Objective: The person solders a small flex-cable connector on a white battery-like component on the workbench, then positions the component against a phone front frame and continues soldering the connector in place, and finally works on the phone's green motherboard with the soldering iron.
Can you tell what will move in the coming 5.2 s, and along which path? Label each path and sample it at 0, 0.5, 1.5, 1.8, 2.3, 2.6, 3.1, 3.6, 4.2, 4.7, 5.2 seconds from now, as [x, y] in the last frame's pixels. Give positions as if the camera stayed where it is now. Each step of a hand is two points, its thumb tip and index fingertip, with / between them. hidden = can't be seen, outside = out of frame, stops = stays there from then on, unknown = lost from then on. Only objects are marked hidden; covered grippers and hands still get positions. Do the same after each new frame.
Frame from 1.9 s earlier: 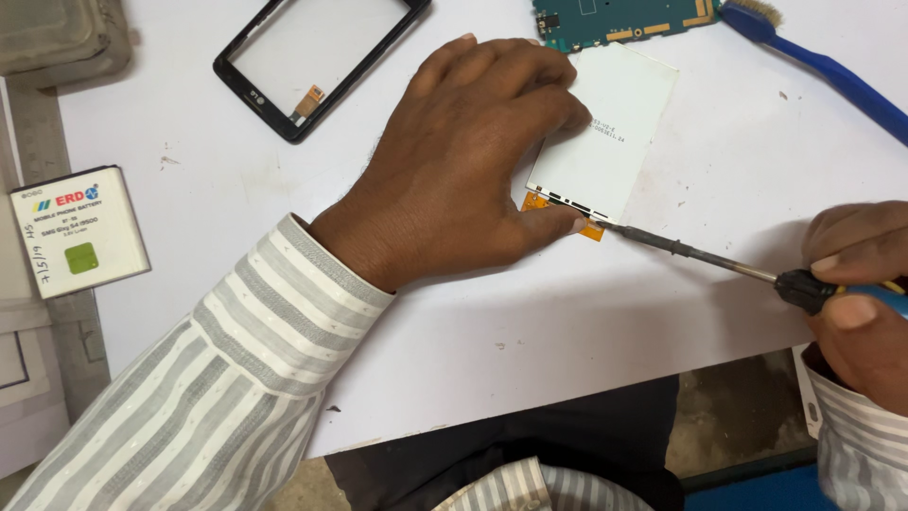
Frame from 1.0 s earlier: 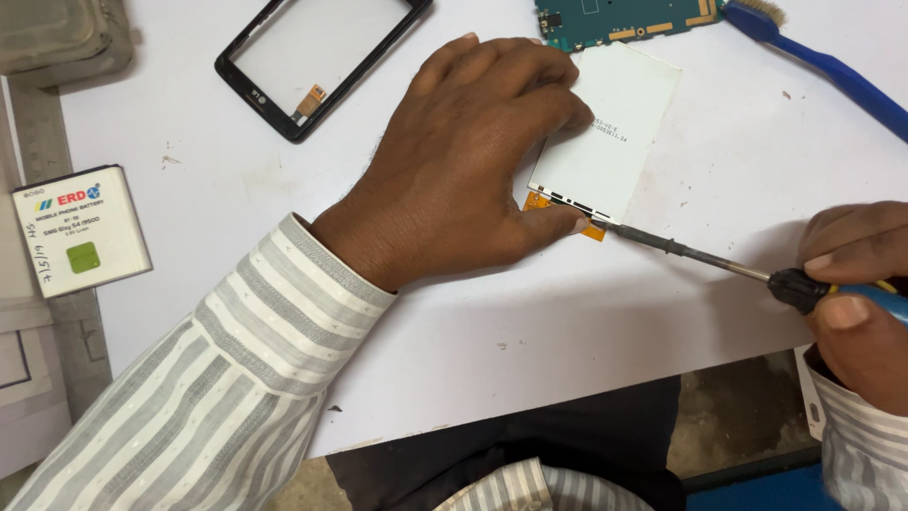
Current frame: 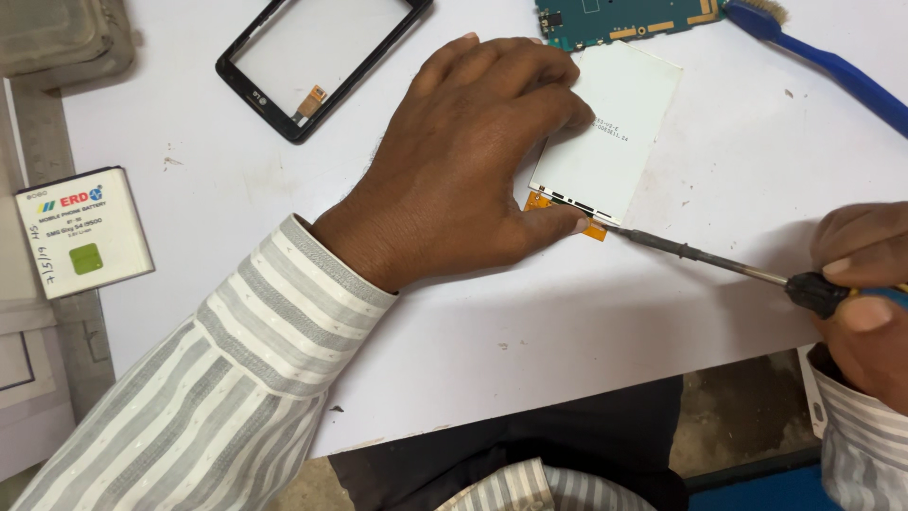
soldering iron with blue and yellow handle: [797, 288] [804, 289] [805, 296] [784, 292] [773, 289] [771, 288] [813, 279] [879, 168] outside [906, 169] [860, 200]
white display panel with orange flex cable: [607, 132] [607, 131] [625, 143] [624, 143] [624, 141] [623, 142] [623, 143] [617, 145] [617, 198] [590, 205] [573, 214]
left hand: [569, 220]/[577, 120] [567, 218]/[576, 121] [548, 216]/[587, 129] [552, 217]/[588, 129] [551, 215]/[588, 127] [550, 217]/[587, 128] [550, 217]/[587, 129] [547, 223]/[572, 144] [600, 234]/[638, 125] [599, 265]/[609, 125] [552, 259]/[598, 139]
right hand: [818, 298]/[838, 281] [825, 294]/[837, 268] [838, 306]/[844, 284] [807, 308]/[831, 287] [788, 301]/[818, 272] [791, 301]/[818, 272] [843, 299]/[848, 271] outside outside [898, 229]/outside outside

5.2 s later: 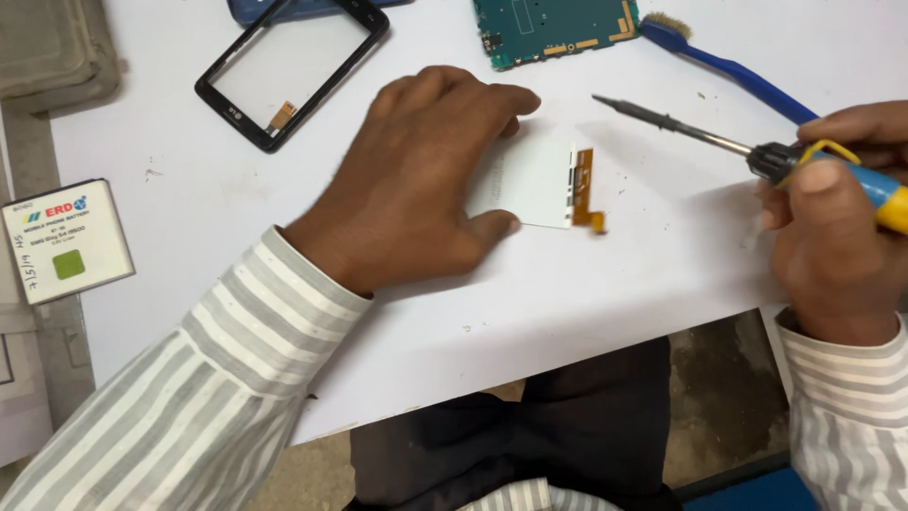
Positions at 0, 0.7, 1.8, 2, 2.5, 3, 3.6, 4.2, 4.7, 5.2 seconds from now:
soldering iron with blue and yellow handle: [763, 159] [756, 208] [763, 234] [761, 230] [780, 220] [784, 178] [789, 174] [801, 171] stops
white display panel with orange flex cable: [514, 177] [496, 141] [486, 141] [484, 140] [484, 143] [476, 161] [463, 177] [448, 185] [439, 196] [436, 203]
left hand: [501, 223]/[528, 106] [513, 239]/[517, 228] [504, 238]/[529, 213] [505, 240]/[524, 218] [505, 250]/[528, 226] [501, 283]/[540, 242] [484, 299]/[486, 274] [478, 298]/[458, 287] [463, 305]/[438, 303] [464, 316]/[442, 311]
right hand: [806, 177]/[815, 159] [782, 213]/[794, 206] [783, 234]/[787, 211] [785, 231]/[789, 223] [803, 209]/[801, 217] [827, 185]/[816, 183] [835, 182]/[810, 175] [836, 181]/[814, 182] [847, 175]/[821, 177] [843, 180]/[835, 174]

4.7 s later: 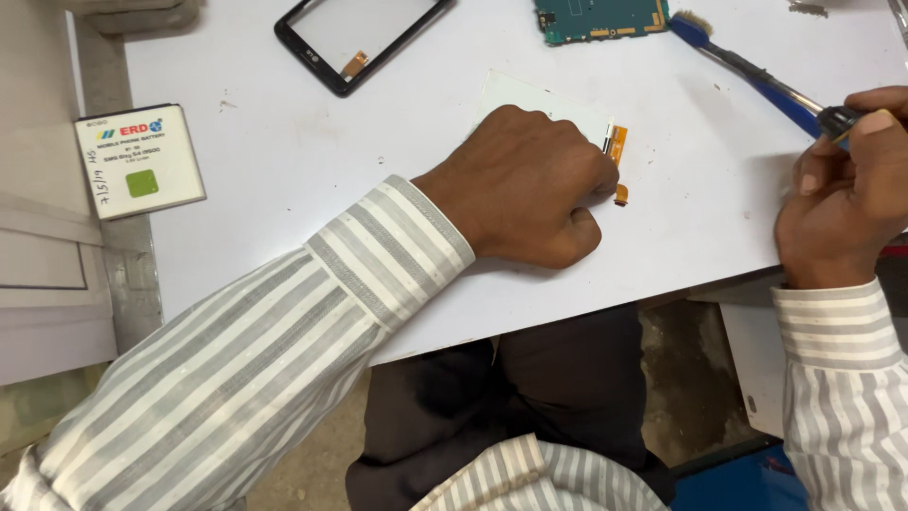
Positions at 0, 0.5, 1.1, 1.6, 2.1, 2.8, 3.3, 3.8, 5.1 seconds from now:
soldering iron with blue and yellow handle: [830, 119] [835, 113] [843, 102] [839, 98] [831, 104] [805, 121] [776, 162] [769, 128] [817, 134]
white display panel with orange flex cable: [548, 112] [549, 120] [579, 95] [591, 80] [589, 54] [591, 39] [593, 3] [570, 42] [669, 24]
left hand: [555, 213]/[535, 209] [557, 221]/[538, 216] [567, 210]/[570, 199] [570, 200]/[603, 179] [573, 182]/[608, 166] [582, 160]/[592, 162] [564, 105]/[593, 43] [558, 136]/[582, 22] [598, 140]/[631, 7]
right hand: [865, 121]/[841, 127] [867, 118]/[859, 116] [870, 109]/[860, 106] [860, 103]/[857, 102] [868, 100]/[833, 117] [843, 121]/[830, 128] [787, 169]/[780, 175] [790, 133]/[783, 141] [851, 143]/[834, 150]

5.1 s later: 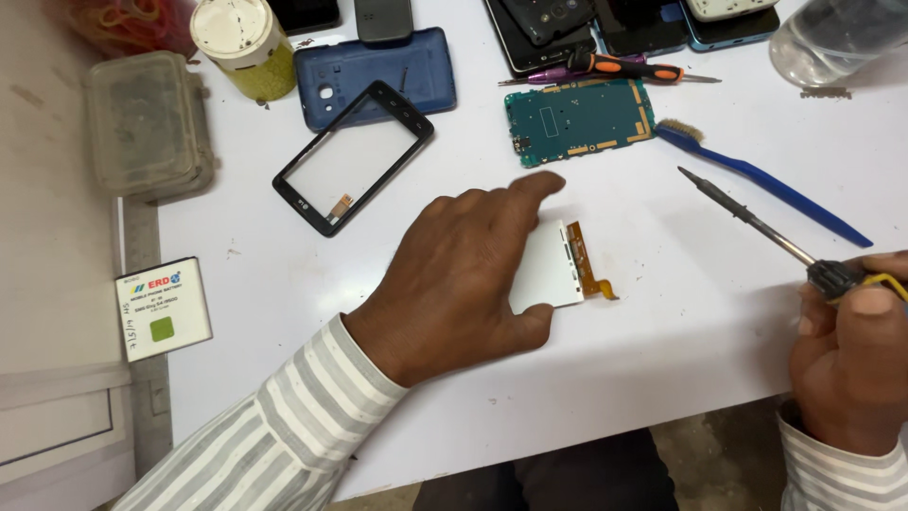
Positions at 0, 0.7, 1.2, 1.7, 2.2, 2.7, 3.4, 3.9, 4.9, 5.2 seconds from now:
white display panel with orange flex cable: [533, 270] [336, 123] [411, 63] [426, 70] [402, 116] stops
black phone front frame with touch glass: [353, 158] [353, 158] [353, 158] [353, 158] [378, 180] [334, 194] [511, 208] [520, 248] [511, 255] [509, 254]
left hand: [532, 312]/[551, 182] [372, 134]/[310, 58] [436, 88]/[404, 25] [435, 84]/[399, 30] [395, 212]/[329, 130] [354, 212]/[284, 112] [527, 276]/[500, 123] [480, 293]/[485, 153] [572, 289]/[582, 271] [595, 282]/[574, 266]
right hand: [861, 296]/[850, 289] [864, 293]/[844, 284] [854, 293]/[849, 285] [863, 297]/[851, 286] [867, 298]/[849, 288] [859, 293]/[840, 287] [855, 286]/[835, 288] [854, 283]/[834, 294] [844, 297]/[828, 313] [833, 300]/[821, 313]

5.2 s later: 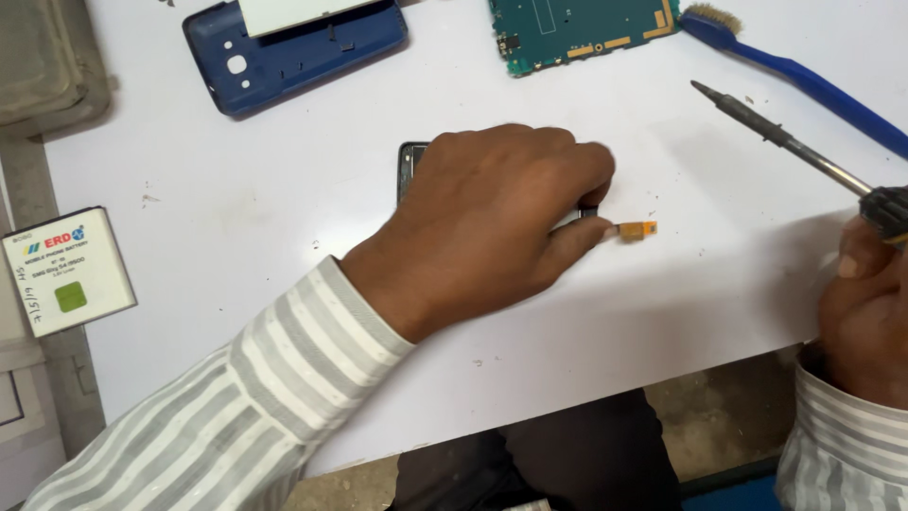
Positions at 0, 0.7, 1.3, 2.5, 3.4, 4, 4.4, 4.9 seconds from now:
soldering iron with blue and yellow handle: [875, 203] [874, 202] [809, 273] [782, 281] [782, 281] [798, 278] stops
black phone front frame with touch glass: [497, 194] [501, 203] [456, 179] stops
left hand: [604, 227]/[577, 208] [606, 232]/[615, 229] [573, 228]/[561, 229] [549, 235]/[554, 238] stops
right hand: [878, 239]/[862, 255] [902, 236]/[882, 249] [837, 291]/[847, 253] [804, 299]/[824, 269] [803, 297]/[823, 270] [826, 291]/[827, 261] [817, 286]/[820, 246] [824, 290]/[827, 250]

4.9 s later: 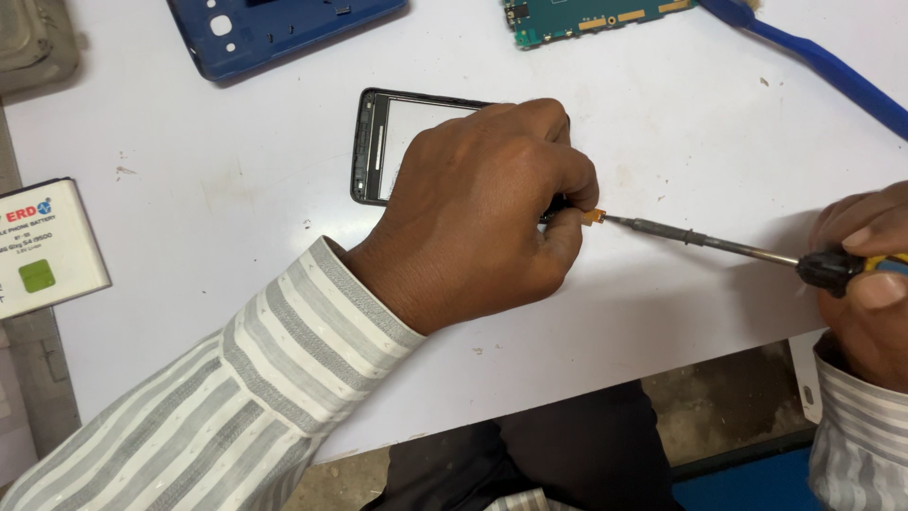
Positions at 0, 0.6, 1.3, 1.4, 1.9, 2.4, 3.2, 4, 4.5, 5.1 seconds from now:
soldering iron with blue and yellow handle: [812, 267] [810, 267] [812, 265] [812, 266] [809, 265] [811, 262] [860, 227] [887, 183] [892, 169] [898, 159]
black phone front frame with touch glass: [458, 155] [459, 155] [458, 153] [458, 154] [459, 153] [458, 155] [491, 166] [551, 236] [559, 255] [628, 244]
left hand: [551, 214]/[565, 217] [550, 212]/[567, 215] [552, 212]/[565, 215] [553, 214]/[566, 216] [554, 214]/[567, 213] [554, 214]/[567, 213] [536, 206]/[573, 131] [606, 241]/[539, 159] [593, 215]/[509, 120] [525, 184]/[545, 176]
right hand: [836, 278]/[839, 237] [839, 273]/[842, 240] [843, 274]/[840, 236] [843, 274]/[840, 236] [839, 279]/[836, 249] [845, 274]/[842, 240] outside/[884, 228] [891, 219]/[868, 240] [897, 211]/[877, 224] [902, 206]/[889, 206]

